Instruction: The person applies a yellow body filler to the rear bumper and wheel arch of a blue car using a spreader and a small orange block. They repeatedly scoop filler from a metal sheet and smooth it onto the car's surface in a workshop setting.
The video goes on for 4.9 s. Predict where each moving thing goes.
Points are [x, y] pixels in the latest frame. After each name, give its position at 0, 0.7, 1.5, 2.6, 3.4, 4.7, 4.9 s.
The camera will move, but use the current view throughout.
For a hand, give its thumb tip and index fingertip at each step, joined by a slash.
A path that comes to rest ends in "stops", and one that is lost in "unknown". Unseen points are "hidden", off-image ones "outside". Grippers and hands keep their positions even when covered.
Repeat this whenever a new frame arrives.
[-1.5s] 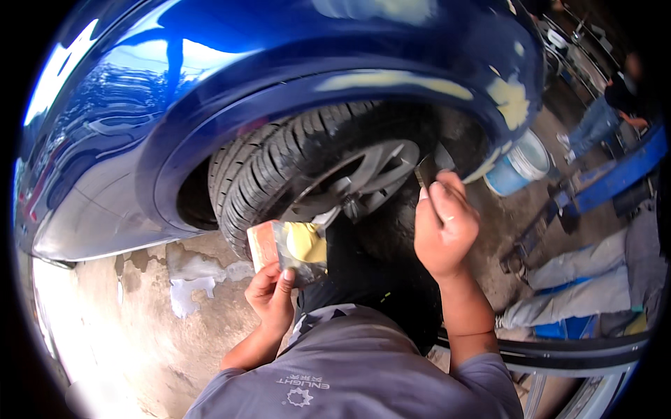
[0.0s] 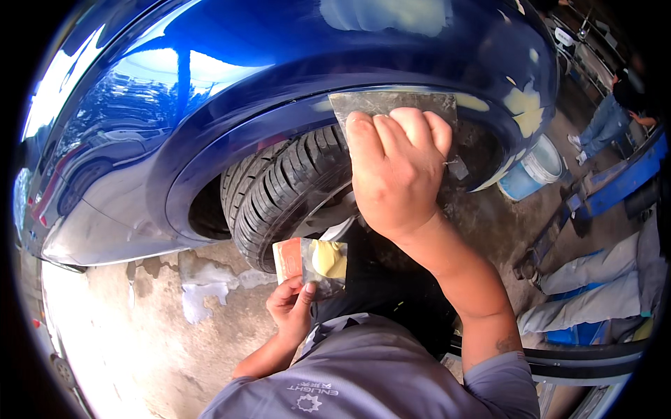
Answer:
metal putty spreader: [390, 107] [403, 118] [442, 107] [460, 119] [477, 116] [460, 266] [436, 266]
metal filler sheet with orange block: [312, 264] [314, 264] [321, 265] [328, 265] [339, 265] [377, 253] [370, 259]
left hand: [310, 287]/[308, 279] [311, 285]/[311, 277] [317, 285]/[315, 277] [321, 284]/[320, 278] [332, 285]/[330, 278] [360, 260]/[362, 254] [356, 271]/[359, 266]
right hand: [357, 134]/[357, 126] [372, 145]/[374, 136] [413, 129]/[414, 121] [443, 136]/[442, 128] [468, 134]/[469, 121] [464, 280]/[462, 246] [436, 280]/[428, 264]

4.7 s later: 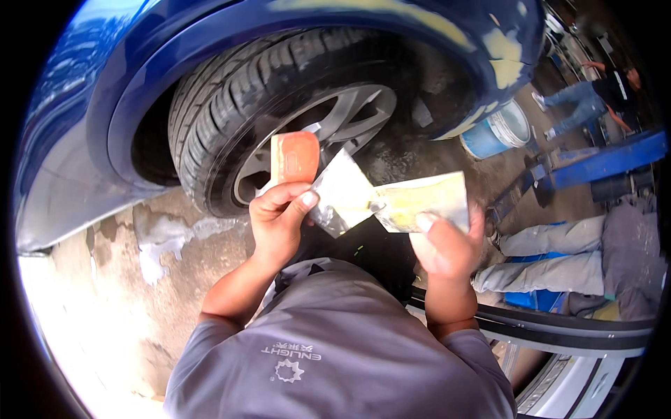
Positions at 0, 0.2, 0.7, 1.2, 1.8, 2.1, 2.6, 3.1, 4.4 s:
metal putty spreader: [424, 201] [394, 203] [445, 200] [410, 222] [385, 233] [411, 206] [483, 168] [454, 161] [507, 3]
metal filler sheet with orange block: [329, 189] [321, 195] [381, 255] [349, 223] [371, 222] [382, 204] [420, 142] [446, 132] [343, 186]
left hand: [310, 195]/[312, 190] [305, 208]/[308, 203] [366, 248]/[372, 247] [331, 223]/[337, 224] [349, 227]/[357, 219] [363, 212]/[369, 207] [415, 167]/[409, 154] [437, 168]/[438, 152] [337, 208]/[334, 202]
right hand: [427, 218]/[426, 178] [395, 220]/[386, 201] [455, 196]/[444, 173] [416, 219]/[443, 197] [381, 235]/[394, 220] [406, 211]/[425, 199] [481, 172]/[477, 168] [451, 183]/[461, 177] [520, 23]/outside

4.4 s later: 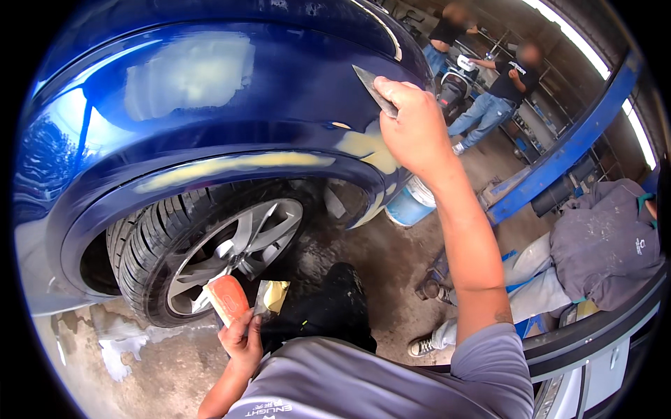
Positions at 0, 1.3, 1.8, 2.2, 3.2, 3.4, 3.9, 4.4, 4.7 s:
metal putty spreader: [373, 88] [369, 152] [399, 108] [379, 159] [402, 103] [399, 127] [405, 107] [383, 156] [401, 103]
right hand: [389, 107]/[375, 81] [375, 163]/[369, 146] [406, 124]/[399, 102] [382, 172]/[381, 149] [410, 121]/[404, 97] [405, 139]/[397, 117] [412, 122]/[406, 99] [385, 169]/[383, 149] [411, 123]/[403, 98]

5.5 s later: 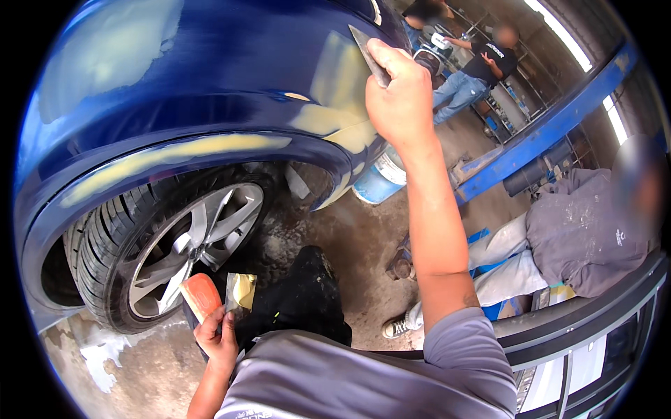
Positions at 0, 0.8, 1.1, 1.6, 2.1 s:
metal putty spreader: [368, 54] [349, 50] [309, 131] [368, 61] [385, 82]
right hand: [377, 78]/[369, 48] [366, 68]/[347, 42] [323, 154]/[309, 127] [380, 80]/[367, 51] [390, 105]/[387, 77]

